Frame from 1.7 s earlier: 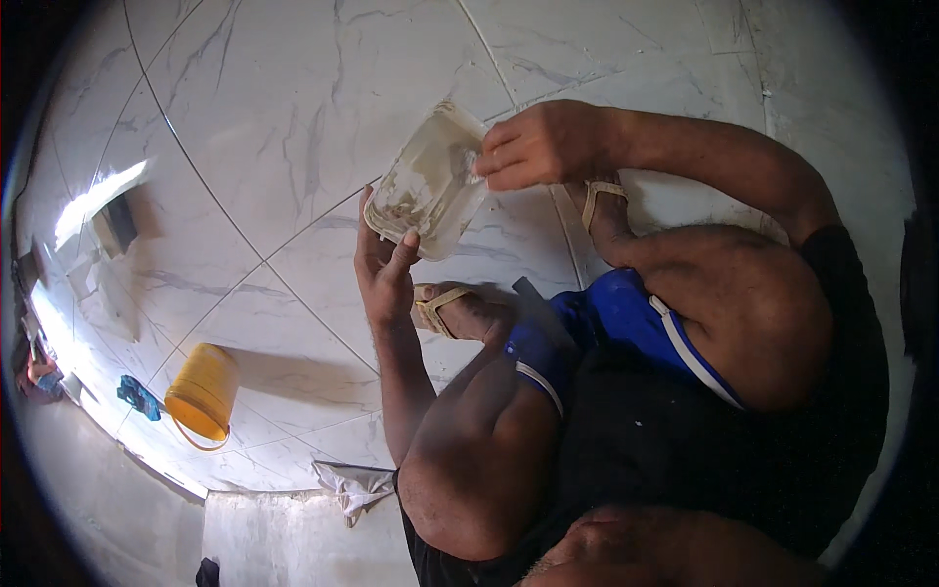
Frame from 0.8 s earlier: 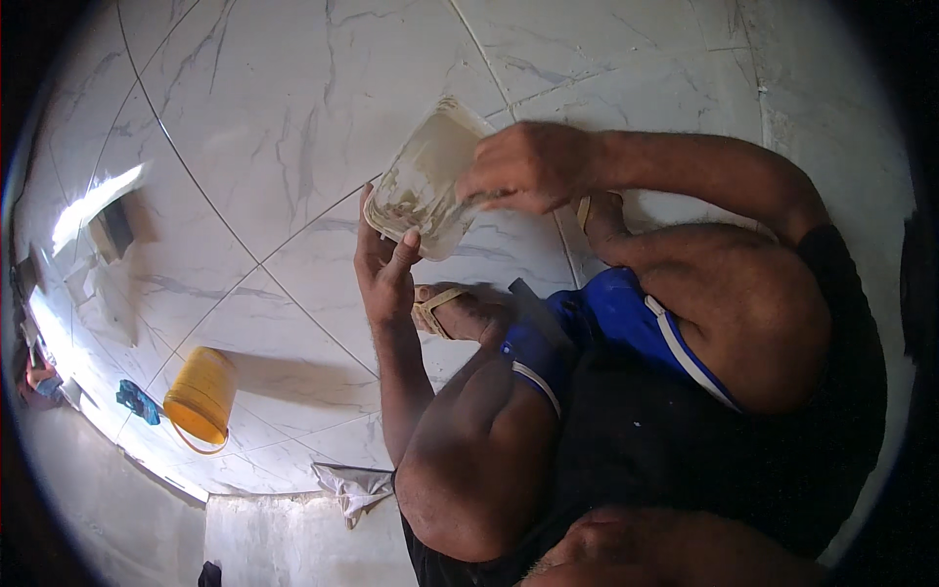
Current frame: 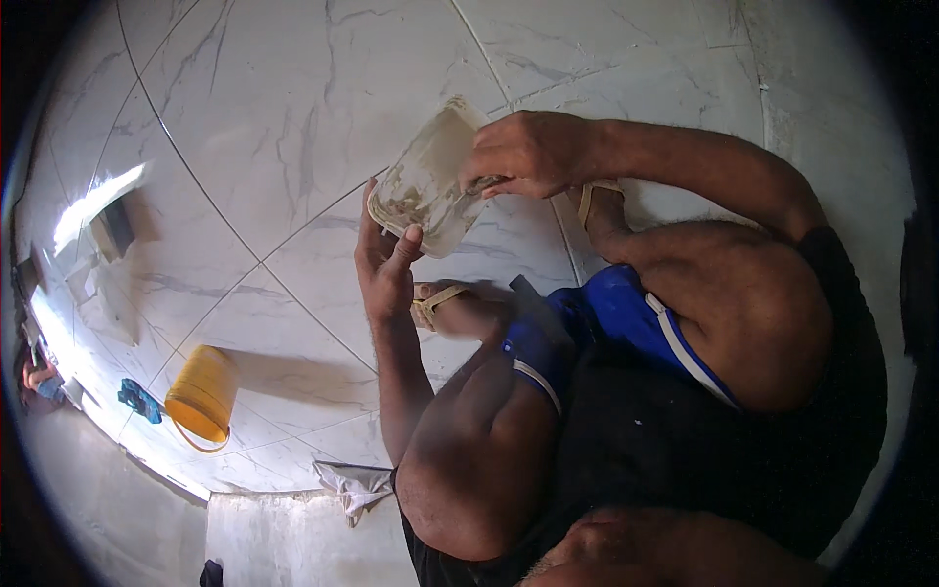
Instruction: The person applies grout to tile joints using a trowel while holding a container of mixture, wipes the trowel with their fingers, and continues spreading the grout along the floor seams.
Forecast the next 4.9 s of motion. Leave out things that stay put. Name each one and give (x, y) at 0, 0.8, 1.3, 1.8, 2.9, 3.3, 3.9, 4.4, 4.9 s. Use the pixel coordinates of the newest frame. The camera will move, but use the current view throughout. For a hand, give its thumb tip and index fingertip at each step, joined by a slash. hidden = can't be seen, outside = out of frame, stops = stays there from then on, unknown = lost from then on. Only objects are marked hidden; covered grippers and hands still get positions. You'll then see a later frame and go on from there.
translucent plastic grout container: (433, 176) (424, 177) (420, 178) (416, 181) (401, 191) (383, 200) (377, 216) (383, 212) (387, 207)
small metal trowel: (472, 188) (468, 158) (461, 154) (461, 146) (452, 157) (490, 86) (521, 84) stops
left hand: (419, 225)/(377, 185) (411, 227)/(366, 189) (412, 229)/(360, 194) (406, 235)/(362, 201) (405, 238)/(347, 210) (390, 256)/(341, 233) (389, 268)/(337, 253) (396, 260)/(338, 246) (400, 256)/(339, 241)
right hand: (494, 198)/(473, 185) (490, 169)/(471, 154) (497, 161)/(479, 147) (491, 159)/(472, 136) (500, 170)/(481, 151) (537, 72)/(518, 63) (565, 74)/(549, 66) (564, 77)/(548, 69) unknown

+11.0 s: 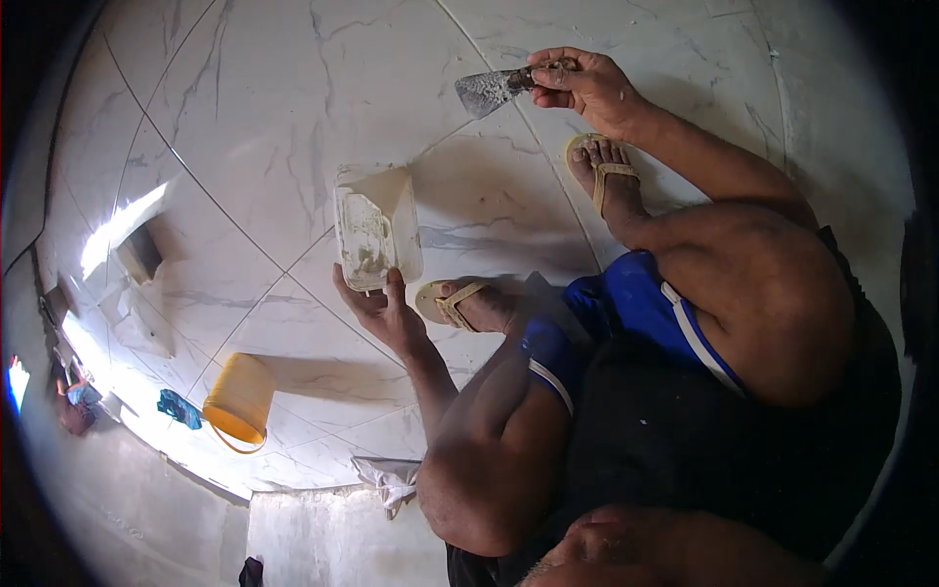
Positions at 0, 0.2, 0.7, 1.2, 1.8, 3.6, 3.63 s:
translucent plastic grout container: (377, 227) (374, 231) (366, 238) (356, 247) (348, 258) (321, 292) (320, 293)
left hand: (395, 272)/(339, 263) (392, 275)/(337, 267) (385, 282)/(331, 276) (376, 291)/(325, 288) (368, 296)/(320, 297) (345, 324)/(306, 331) (344, 325)/(305, 332)

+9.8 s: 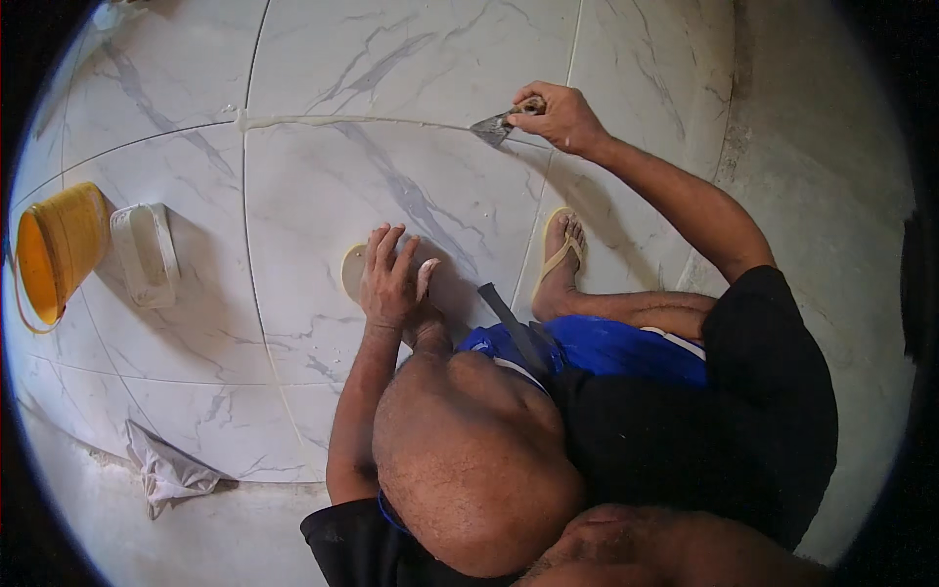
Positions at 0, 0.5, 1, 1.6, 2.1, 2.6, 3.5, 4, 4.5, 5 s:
small metal trowel: (503, 123) (510, 124) (520, 129) (483, 121) (322, 109) (304, 116) (277, 106) (265, 114) (261, 122) (276, 123)
left hand: (431, 261)/(415, 239) (431, 261)/(416, 238) (430, 260)/(417, 238) (435, 261)/(419, 238) (443, 265)/(422, 241) (392, 261)/(365, 240) (309, 247)/(257, 247) stops
right hand: (511, 121)/(517, 105) (520, 125)/(522, 108) (531, 132)/(532, 115) (494, 124)/(486, 105) (322, 105)/(309, 89) (308, 111)/(293, 95) (284, 99)/(270, 94) (267, 104)/(252, 104) (267, 119)/(253, 112) (280, 113)/(264, 110)

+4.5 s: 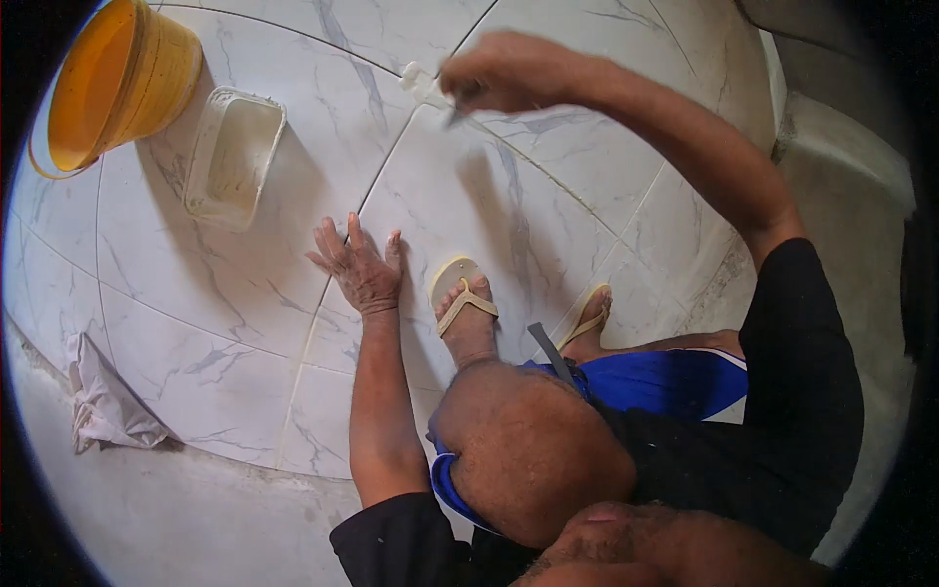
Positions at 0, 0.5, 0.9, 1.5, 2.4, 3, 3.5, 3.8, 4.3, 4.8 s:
small metal trowel: (461, 107) (459, 114) (389, 82) (476, 68) (406, 47) (377, 59) (392, 63) (376, 57) (370, 54) (435, 37)
right hand: (468, 109)/(457, 93) (469, 109)/(454, 95) (400, 69)/(384, 56) (493, 53)/(504, 45) (414, 36)/(424, 14) (379, 52)/(383, 31) (391, 49)/(393, 28) (381, 40)/(383, 20) (368, 38)/(376, 17) (444, 13)/(451, 0)

